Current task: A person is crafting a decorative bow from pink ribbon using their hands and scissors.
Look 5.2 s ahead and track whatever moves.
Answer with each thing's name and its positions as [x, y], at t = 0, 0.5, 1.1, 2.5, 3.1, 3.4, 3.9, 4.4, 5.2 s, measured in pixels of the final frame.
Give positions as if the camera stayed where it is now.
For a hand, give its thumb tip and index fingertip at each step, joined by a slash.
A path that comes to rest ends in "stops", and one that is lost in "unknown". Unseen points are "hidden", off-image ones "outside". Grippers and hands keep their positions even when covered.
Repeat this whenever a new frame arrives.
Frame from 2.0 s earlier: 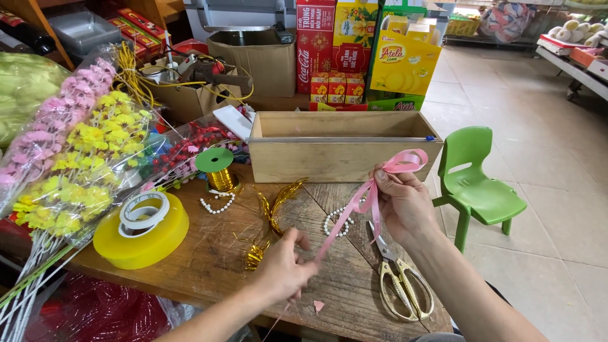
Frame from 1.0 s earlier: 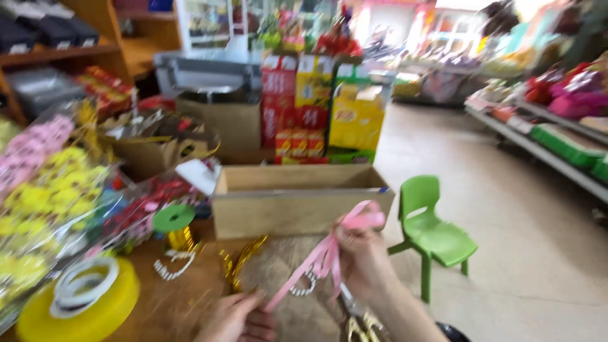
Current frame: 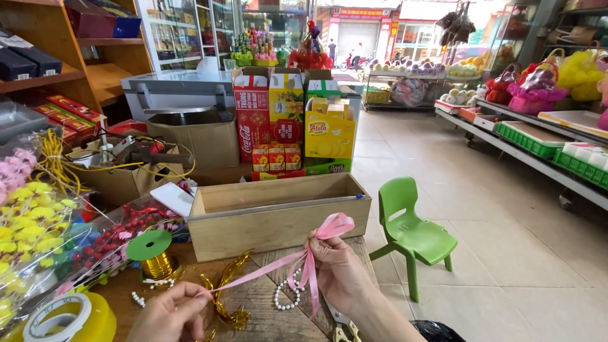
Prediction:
pink ribbon bow: [313, 247] [317, 245] [297, 261] [267, 310] [265, 309] [266, 307] [262, 315] [291, 296] [271, 301]
left hand: [204, 300]/[215, 300] outside [175, 280]/[170, 281] [250, 322]/[254, 288] [256, 319]/[257, 282] [257, 322]/[258, 281] [252, 328]/[258, 286] [235, 332]/[248, 318] [237, 329]/[246, 281]
right hand: [310, 242]/[314, 238] [315, 238]/[315, 240] [294, 261]/[295, 256] [262, 308]/[258, 305] [262, 305]/[256, 299] [262, 306]/[258, 298] [258, 316]/[255, 311] [296, 288]/[283, 289] [265, 305]/[262, 296]

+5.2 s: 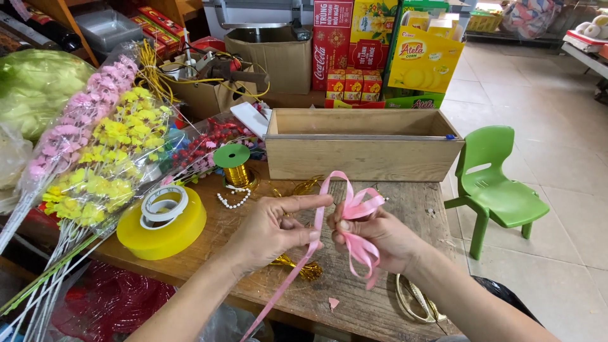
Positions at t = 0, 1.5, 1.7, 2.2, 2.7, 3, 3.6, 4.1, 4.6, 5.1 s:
pink ribbon bow: [348, 222] [363, 206] [396, 183] [454, 187] [353, 228] [346, 229] [344, 226] [343, 227] [340, 227] [345, 220]
left hand: [316, 240]/[326, 199] [313, 238]/[326, 200] [338, 279]/[344, 253] [287, 186]/[299, 188] [307, 209]/[304, 196] [313, 220]/[313, 204] [324, 227]/[322, 205] [330, 232]/[332, 201] [324, 237]/[331, 201] [318, 248]/[311, 210]
right hand: [339, 225]/[337, 217] [352, 205]/[351, 203] [388, 177]/[392, 170] [442, 182]/[446, 177] [344, 227]/[347, 219] [335, 230]/[337, 223] [331, 225]/[331, 218] [330, 225]/[329, 221] [323, 228]/[323, 216] [363, 209]/[350, 210]

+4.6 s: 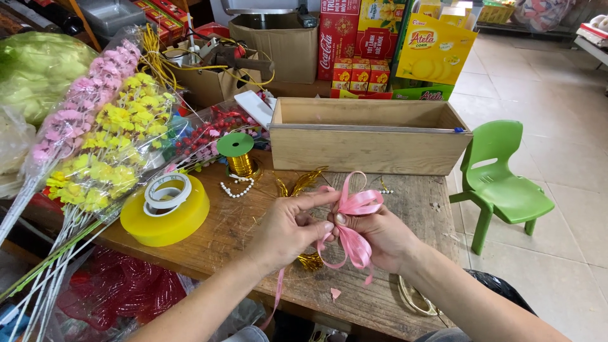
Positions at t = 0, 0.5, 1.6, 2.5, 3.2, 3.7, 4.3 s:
pink ribbon bow: [346, 219] [351, 212] [357, 215] [351, 214] [350, 216] [385, 186] [455, 162]
left hand: [330, 229]/[338, 192] [323, 239]/[316, 201] [318, 223]/[327, 196] [338, 225]/[337, 188] [337, 232]/[339, 190] [327, 233]/[336, 212] [316, 222]/[322, 228]
right hand: [328, 220]/[329, 208] [369, 202]/[355, 203] [347, 217]/[349, 206] [335, 215]/[334, 204] [340, 215]/[339, 203] [373, 186]/[375, 177] [446, 153]/[455, 149]

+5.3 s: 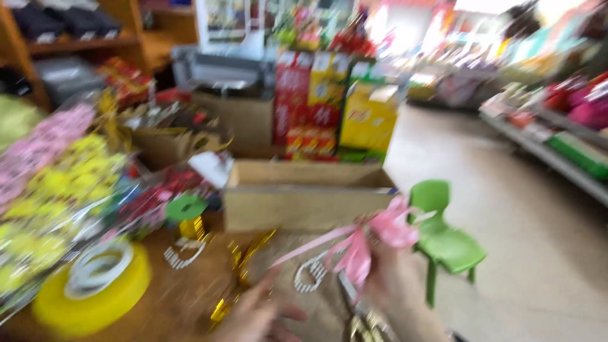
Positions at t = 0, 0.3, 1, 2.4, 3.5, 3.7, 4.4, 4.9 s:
pink ribbon bow: [372, 236] [355, 272] [303, 284] [302, 281] [314, 288] [318, 287] [334, 285] [328, 279]
left hand: [289, 288]/[285, 263] [236, 243]/[250, 243] [266, 279]/[267, 267] [284, 304]/[290, 259] [274, 305]/[276, 258] [281, 331]/[294, 293] [230, 275]/[236, 264] [245, 283]/[259, 262]
right hand: [359, 228]/[368, 222] [318, 270]/[373, 281] [297, 282]/[301, 276] [294, 280]/[284, 255] [308, 288]/[312, 270] [310, 290]/[313, 269] [322, 291]/[324, 279] [317, 282]/[321, 270]

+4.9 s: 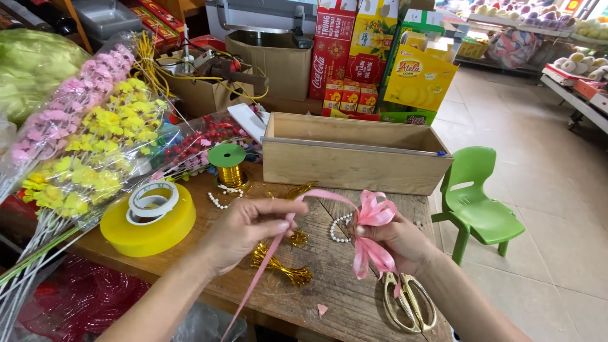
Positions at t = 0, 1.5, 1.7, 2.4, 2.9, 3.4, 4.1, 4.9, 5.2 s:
pink ribbon bow: [369, 231] [349, 227] [348, 227] [397, 192] [431, 186] [393, 212] [372, 208] [371, 212] [352, 230]
left hand: [288, 226]/[303, 207] [335, 244]/[339, 202] [333, 245]/[342, 203] [326, 322]/[342, 267] [264, 190]/[279, 201] [290, 182]/[290, 164] [285, 221]/[284, 210] [287, 204]/[284, 203] [306, 221]/[303, 207]
right hand: [355, 233]/[359, 223] [341, 225]/[335, 220] [339, 228]/[335, 222] [386, 190]/[401, 154] [424, 179]/[426, 172] [383, 205]/[385, 197] [367, 202]/[372, 199] [363, 202]/[361, 192] [337, 226]/[338, 216]

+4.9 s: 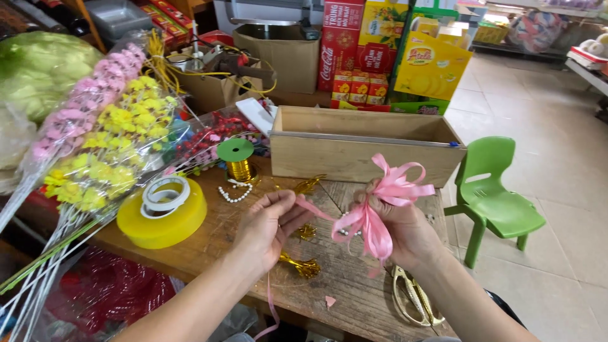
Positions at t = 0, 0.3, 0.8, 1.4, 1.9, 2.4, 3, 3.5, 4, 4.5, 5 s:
pink ribbon bow: [378, 204] [358, 222] [352, 224] [351, 222] [349, 226] [359, 230] [397, 204] [370, 219] [358, 219] [349, 223] [351, 220]
left hand: [293, 196]/[291, 195] [312, 213]/[309, 200] [323, 241]/[327, 202] [333, 239]/[338, 193] [328, 245]/[331, 199] [322, 230]/[316, 197] [288, 224]/[293, 209] [313, 243]/[328, 221] [326, 241]/[329, 198] [331, 237]/[335, 190] [334, 241]/[341, 194]
right hand: [370, 194]/[368, 184] [343, 218]/[344, 208] [339, 225]/[339, 219] [344, 221]/[335, 204] [333, 223]/[335, 209] [348, 234]/[346, 228] [384, 206]/[386, 192] [358, 219]/[356, 207] [345, 218]/[344, 213] [323, 214]/[322, 205] [350, 212]/[328, 204]

